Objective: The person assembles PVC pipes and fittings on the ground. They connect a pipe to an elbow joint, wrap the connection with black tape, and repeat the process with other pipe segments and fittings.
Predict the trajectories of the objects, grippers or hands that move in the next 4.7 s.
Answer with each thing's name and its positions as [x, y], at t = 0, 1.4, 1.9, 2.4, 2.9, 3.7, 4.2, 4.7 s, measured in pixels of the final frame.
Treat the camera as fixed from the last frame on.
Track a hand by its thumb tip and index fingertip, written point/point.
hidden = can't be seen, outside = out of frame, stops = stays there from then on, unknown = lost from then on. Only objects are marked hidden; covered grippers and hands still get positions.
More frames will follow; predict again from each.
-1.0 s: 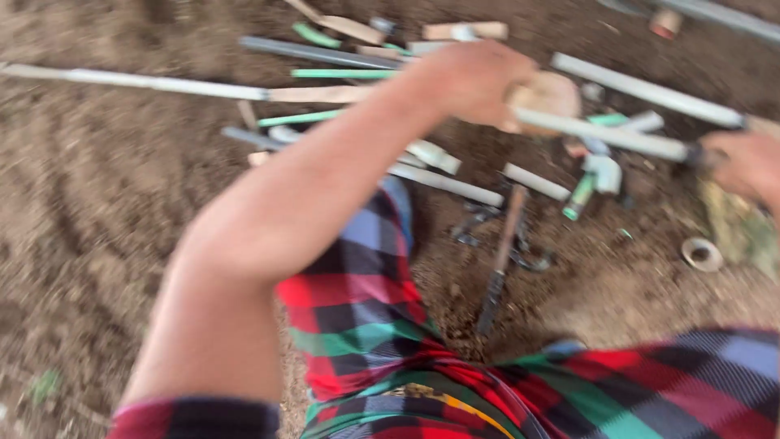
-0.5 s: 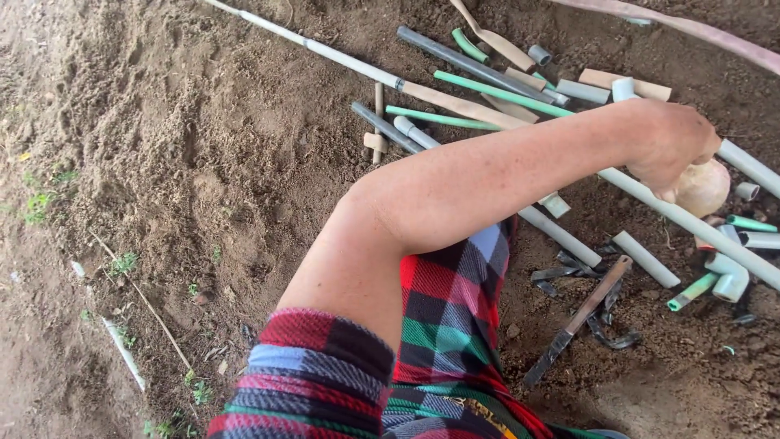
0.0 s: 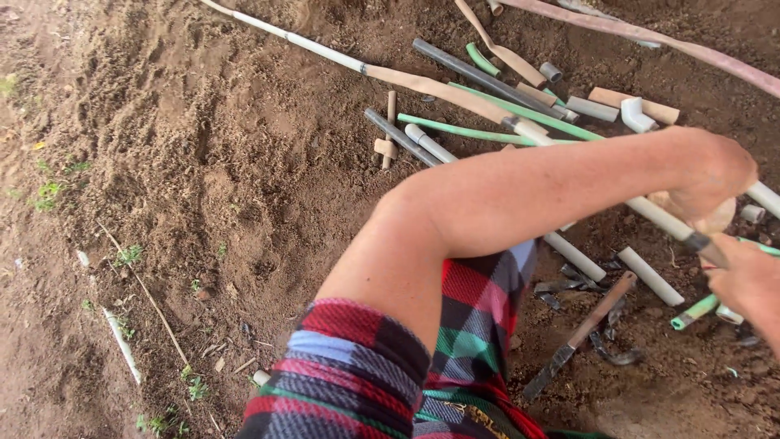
long grey PVC pipe and tan hose assembly: [676, 228] [617, 198] [557, 139] [618, 127] [592, 190] [545, 153] stops
rusty blade with black taped handle: [580, 335] [580, 335] [580, 335] [580, 335] [580, 335] [580, 335] [576, 312] outside
left hand: [691, 226]/[708, 201] [615, 201]/[616, 198] [508, 114]/[520, 107] [622, 176]/[676, 140] [600, 222]/[620, 201] [722, 294]/outside [686, 274]/[712, 248] [606, 260]/[613, 260]
right hand: [698, 265]/[695, 242] outside/[767, 262] outside outside outside [631, 284]/[635, 282] [612, 277]/[611, 264] outside

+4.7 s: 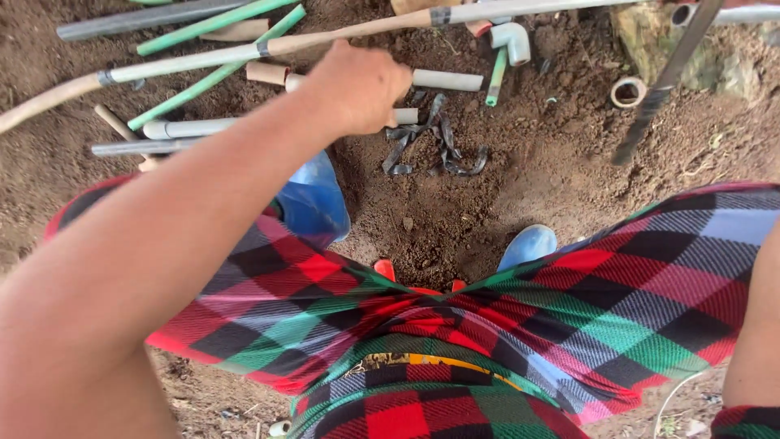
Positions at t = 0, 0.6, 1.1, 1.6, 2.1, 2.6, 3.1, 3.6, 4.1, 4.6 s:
rusty blade with black taped handle: [670, 76] [737, 134] [653, 110] [688, 106] stops
black rubber tape strip: [463, 166] [463, 166] [509, 111] [495, 119] [501, 85] [599, 35] [606, 23] outside outside outside
left hand: [383, 113]/[387, 109] [440, 158]/[448, 156] [492, 116]/[492, 117] [473, 130]/[483, 114] [502, 92]/[501, 94] [584, 56]/[594, 40] [583, 65]/[591, 46] [577, 65]/[579, 63] [542, 49]/[547, 40] [508, 20]/[516, 13]
right hand: [665, 2]/[662, 20] [728, 86]/[723, 89] [664, 43]/[675, 12] [673, 63]/[678, 44] [621, 73]/[613, 55] [618, 41]/[596, 15] [627, 23]/outside outside outside outside

